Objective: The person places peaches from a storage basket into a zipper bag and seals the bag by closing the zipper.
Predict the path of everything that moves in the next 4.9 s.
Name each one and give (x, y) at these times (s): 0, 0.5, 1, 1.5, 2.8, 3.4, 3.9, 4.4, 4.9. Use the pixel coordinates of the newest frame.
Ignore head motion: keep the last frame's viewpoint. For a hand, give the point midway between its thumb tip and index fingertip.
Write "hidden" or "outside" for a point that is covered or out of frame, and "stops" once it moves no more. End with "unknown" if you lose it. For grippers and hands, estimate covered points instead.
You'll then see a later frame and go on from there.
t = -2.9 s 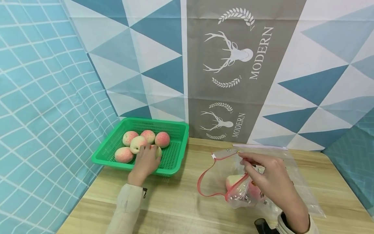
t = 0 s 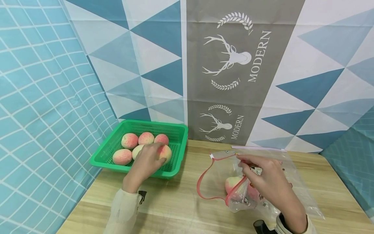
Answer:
yellow-pink peach: (164, 154) (166, 153) (168, 153) (176, 157) (207, 175) (212, 188) (213, 189) (221, 190) (222, 193)
left hand: (162, 153) (164, 153) (166, 154) (174, 158) (206, 181) (212, 197) (211, 195) (209, 195) (208, 191)

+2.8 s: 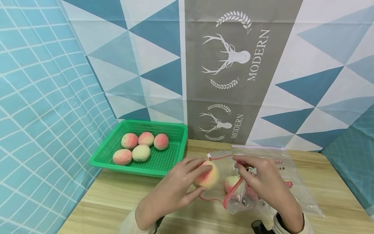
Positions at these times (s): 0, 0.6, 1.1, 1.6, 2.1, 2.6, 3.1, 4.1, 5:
yellow-pink peach: (206, 175) (212, 188) (213, 189) (220, 190) stops
left hand: (206, 180) (212, 196) (211, 194) (209, 194) (208, 190) (200, 179) (186, 165) (169, 154) (150, 149)

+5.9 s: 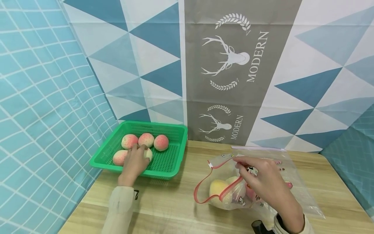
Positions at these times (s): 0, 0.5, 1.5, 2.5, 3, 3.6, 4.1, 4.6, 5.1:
pale speckled peach: (144, 155) (149, 157) (154, 153) (159, 145) (163, 147) (172, 150) (185, 158) (205, 176) (215, 184)
left hand: (143, 154) (146, 155) (151, 151) (157, 146) (161, 148) (171, 151) (184, 161) (203, 179) (216, 187)

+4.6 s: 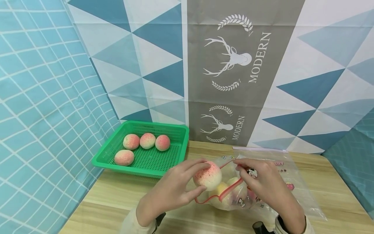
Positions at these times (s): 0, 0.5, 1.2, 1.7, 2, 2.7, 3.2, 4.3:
yellow-pink peach: (221, 195) (221, 195) (221, 195) (221, 195) (221, 195) (221, 195) (239, 203) (199, 201)
pale speckled peach: (207, 175) (217, 183) (222, 182) (227, 178) (227, 178) (227, 178) (225, 183) (199, 216)
clear bag with red zipper: (234, 186) (235, 187) (234, 188) (234, 187) (234, 191) (238, 195) (243, 189) (230, 189)
left hand: (205, 179) (217, 187) (223, 183) (209, 181) (211, 180) (208, 177) (204, 171) (186, 155)
right hand: (234, 167) (232, 170) (232, 171) (239, 170) (238, 173) (241, 232) (267, 207) (277, 170)

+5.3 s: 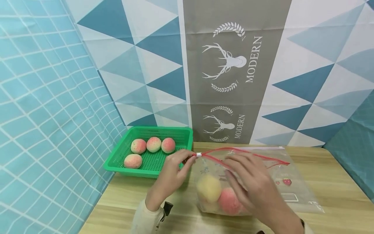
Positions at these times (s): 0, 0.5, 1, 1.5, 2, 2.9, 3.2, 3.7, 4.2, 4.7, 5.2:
right hand: (222, 168) (200, 163) (200, 162) (205, 162) (209, 163) (219, 165) (220, 164) (224, 164) (232, 164) (239, 164) (251, 167)

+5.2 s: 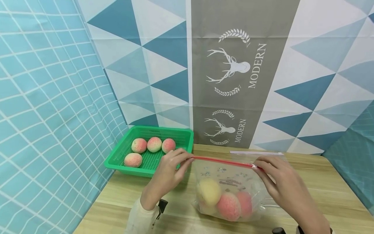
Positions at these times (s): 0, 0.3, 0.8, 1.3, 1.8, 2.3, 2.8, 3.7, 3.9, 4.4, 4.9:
yellow-pink peach: (209, 192) (210, 191) (209, 191) (210, 191) (210, 191) (210, 191) (209, 178) (202, 146) stops
pale speckled peach: (207, 208) (208, 207) (208, 207) (209, 207) (209, 207) (209, 207) (209, 194) (204, 161) stops
clear bag with red zipper: (231, 189) (232, 188) (232, 188) (233, 187) (234, 187) (234, 187) (233, 175) (217, 140) stops
left hand: (191, 161) (192, 161) (191, 160) (190, 160) (189, 160) (189, 160) (185, 149) (186, 116) (186, 115) (188, 127) (204, 153)
right hand: (252, 171) (257, 172) (262, 172) (268, 171) (276, 171) (283, 171) (277, 158) (250, 122) (254, 137) (271, 169) (288, 182)

